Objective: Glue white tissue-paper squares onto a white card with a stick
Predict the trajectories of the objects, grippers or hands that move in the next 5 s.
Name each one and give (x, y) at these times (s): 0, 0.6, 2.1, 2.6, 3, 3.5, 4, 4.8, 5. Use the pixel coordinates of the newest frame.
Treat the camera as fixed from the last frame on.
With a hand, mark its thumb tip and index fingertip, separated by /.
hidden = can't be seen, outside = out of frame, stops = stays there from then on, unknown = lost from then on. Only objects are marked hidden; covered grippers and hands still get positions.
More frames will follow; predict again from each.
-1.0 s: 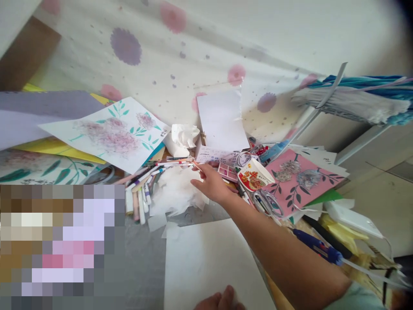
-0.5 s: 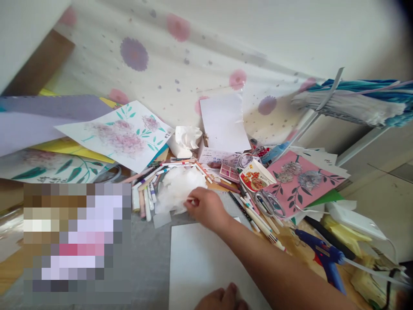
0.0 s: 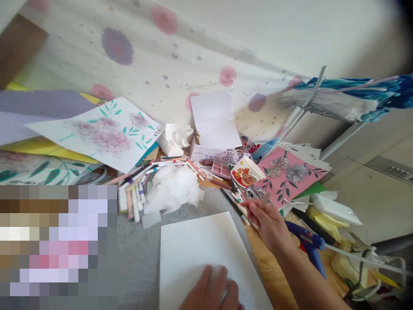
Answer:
blue hot glue gun: (307, 239) (307, 239) (337, 244) (257, 217) (234, 216) (235, 221) stops
thin wooden stick: (257, 201) (332, 291) (352, 273) (296, 244) (255, 224) (256, 228) stops
right hand: (249, 202)/(238, 206) (314, 272)/(302, 257) (316, 248)/(315, 248) (258, 239)/(243, 230) (232, 236)/(223, 231) (231, 244)/(222, 244) stops

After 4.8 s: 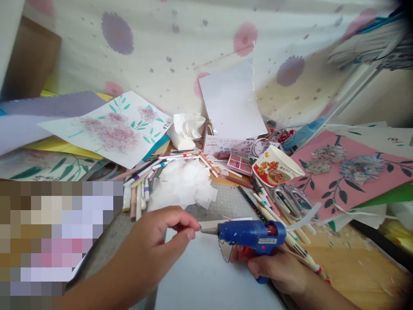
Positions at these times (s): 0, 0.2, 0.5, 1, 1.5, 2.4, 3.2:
left hand: (194, 226)/(198, 233) (195, 228)/(197, 234) (194, 224)/(195, 233) (194, 226)/(198, 231) (193, 232)/(193, 239) (196, 226)/(198, 233) (194, 232)/(194, 241)
right hand: (247, 268)/(241, 264) (248, 270)/(237, 261) (246, 269)/(236, 259) (245, 269)/(235, 262) (247, 270)/(235, 261) stops

